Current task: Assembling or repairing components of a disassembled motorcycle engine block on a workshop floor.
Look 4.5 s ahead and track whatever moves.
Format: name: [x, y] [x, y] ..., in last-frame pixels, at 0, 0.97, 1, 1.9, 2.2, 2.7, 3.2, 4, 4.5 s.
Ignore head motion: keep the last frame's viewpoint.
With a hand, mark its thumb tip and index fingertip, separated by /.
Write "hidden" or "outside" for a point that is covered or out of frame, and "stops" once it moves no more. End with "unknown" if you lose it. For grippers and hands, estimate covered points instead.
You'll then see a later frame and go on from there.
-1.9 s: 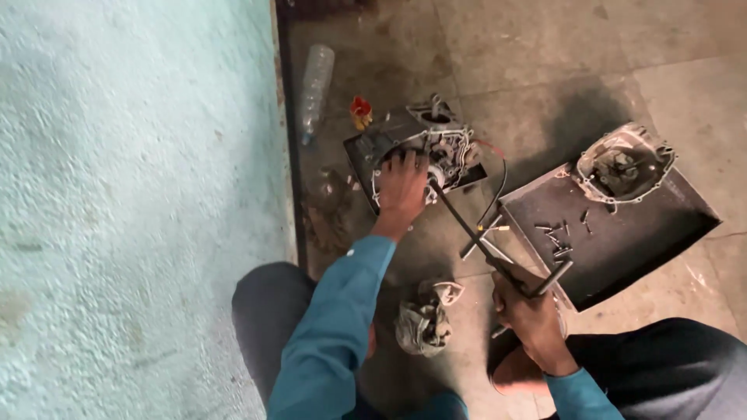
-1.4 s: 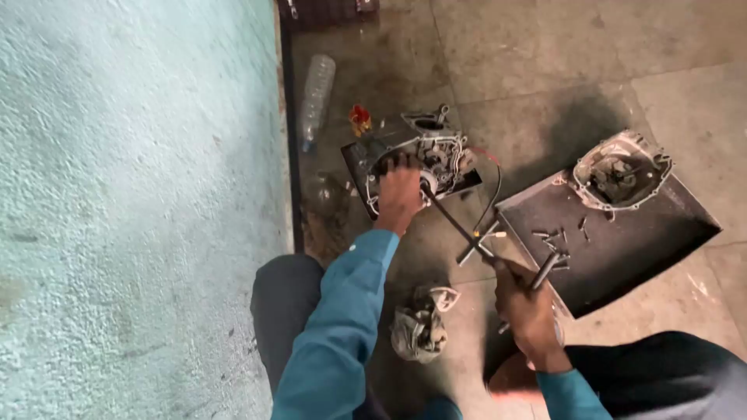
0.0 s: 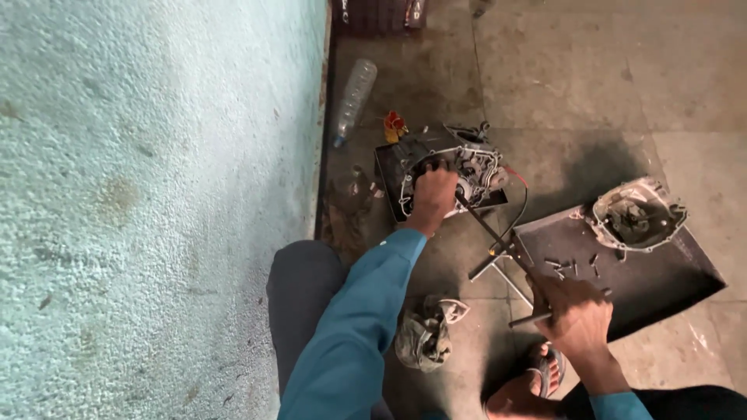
long black T-handle socket wrench: [510, 253] [527, 248] [528, 246] [516, 237] [523, 240] [517, 248] [500, 264] [527, 263] [512, 261]
left hand: [445, 190]/[449, 185] [446, 190]/[447, 183] [446, 190]/[447, 183] [450, 195]/[448, 160] [448, 195]/[447, 161] [447, 196]/[449, 164] [440, 197]/[445, 165] [444, 195]/[449, 172] [444, 198]/[450, 170]
right hand: [541, 293]/[533, 270] [549, 270]/[546, 254] [550, 268]/[547, 253] [543, 261]/[539, 249] [564, 257]/[557, 257] [536, 300]/[580, 243] [526, 308]/[508, 269] [545, 297]/[542, 277] [530, 293]/[528, 274]

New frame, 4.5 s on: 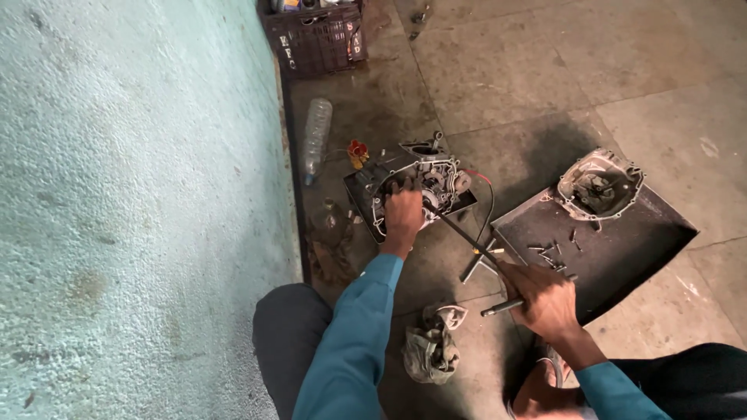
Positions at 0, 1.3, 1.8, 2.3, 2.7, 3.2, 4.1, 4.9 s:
right hand: [509, 280]/[502, 263] [520, 277]/[515, 263] [502, 282]/[498, 267] [517, 276]/[500, 257] [529, 256]/[521, 257] [507, 266]/[494, 248] [529, 316]/[527, 233] [520, 296]/[496, 251]

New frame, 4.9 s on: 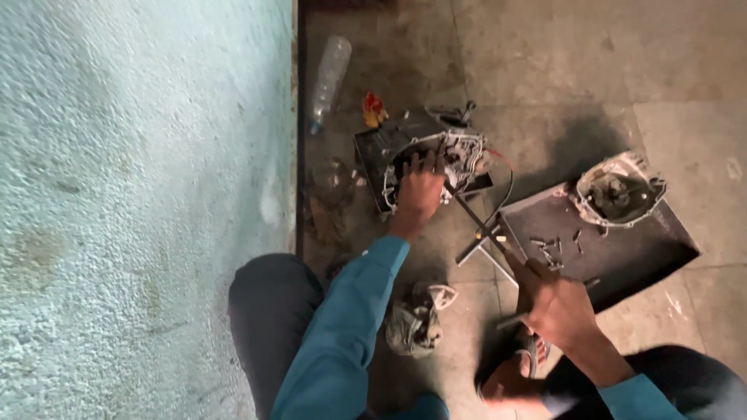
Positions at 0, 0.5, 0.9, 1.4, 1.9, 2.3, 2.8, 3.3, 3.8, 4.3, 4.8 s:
right hand: [527, 306]/[513, 256] [535, 278]/[530, 273] [527, 286]/[528, 275] [528, 282]/[519, 268] [542, 275]/[528, 258] [534, 291]/[522, 265] [537, 284]/[525, 263] [542, 276]/[526, 263] [541, 277]/[533, 261] [532, 278]/[524, 260] [524, 275]/[519, 268]

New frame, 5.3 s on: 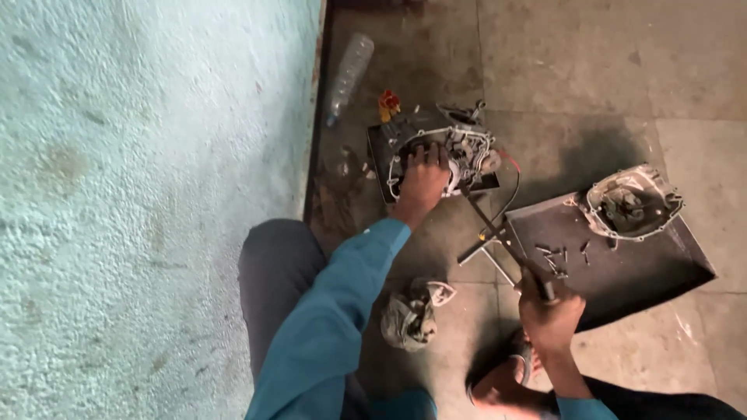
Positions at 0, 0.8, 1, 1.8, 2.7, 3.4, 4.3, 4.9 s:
long black T-handle socket wrench: [504, 244] [512, 233] [512, 233] [486, 237] [489, 235] [484, 234] [481, 234] [475, 222]
left hand: [438, 172]/[441, 148] [417, 178]/[420, 163] [417, 181]/[419, 165] [425, 187]/[430, 168] [423, 175]/[429, 145] [425, 170]/[431, 142] [429, 181]/[430, 146] [428, 182]/[423, 165]
right hand: [527, 269]/[527, 262] [536, 263]/[537, 253] [537, 262]/[537, 252] [504, 267]/[504, 251] [504, 264]/[504, 252] [503, 272]/[500, 252] [505, 267]/[501, 253] [501, 254]/[498, 238]

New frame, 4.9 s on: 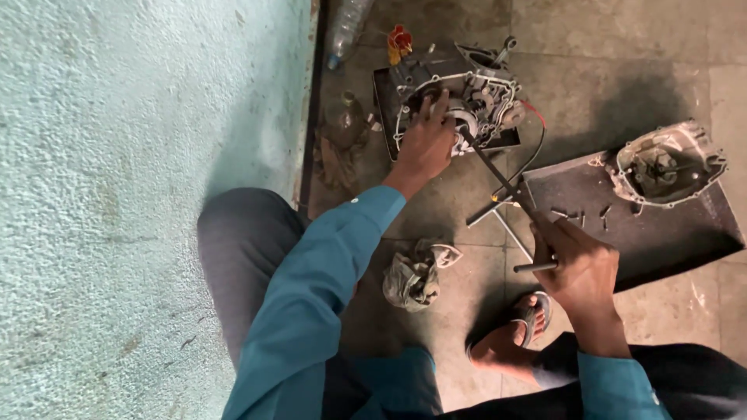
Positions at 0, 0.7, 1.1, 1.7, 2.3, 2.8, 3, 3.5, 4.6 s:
long black T-handle socket wrench: [511, 191] [517, 200] [547, 209] [512, 234] [490, 223] [485, 222] [486, 221] [486, 219] [500, 245]
right hand: [538, 230]/[537, 211] [543, 227]/[543, 228] [566, 249]/[571, 239] [536, 267]/[542, 252] [516, 259]/[521, 244] [506, 264]/[510, 245] [514, 263]/[515, 242] [505, 256]/[507, 239] [524, 297]/[619, 291]

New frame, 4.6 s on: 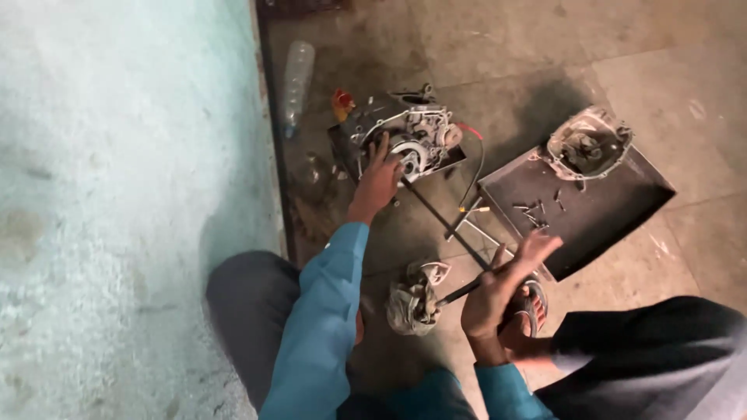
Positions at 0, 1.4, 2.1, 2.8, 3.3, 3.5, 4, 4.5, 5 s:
right hand: [486, 270]/[553, 242] [486, 270]/[483, 256] [482, 264]/[477, 244] [485, 265]/[477, 243] [483, 267]/[476, 239] [490, 244]/[484, 244] [490, 251]/[552, 235] [535, 253]/[540, 238] [449, 286]/[485, 223]

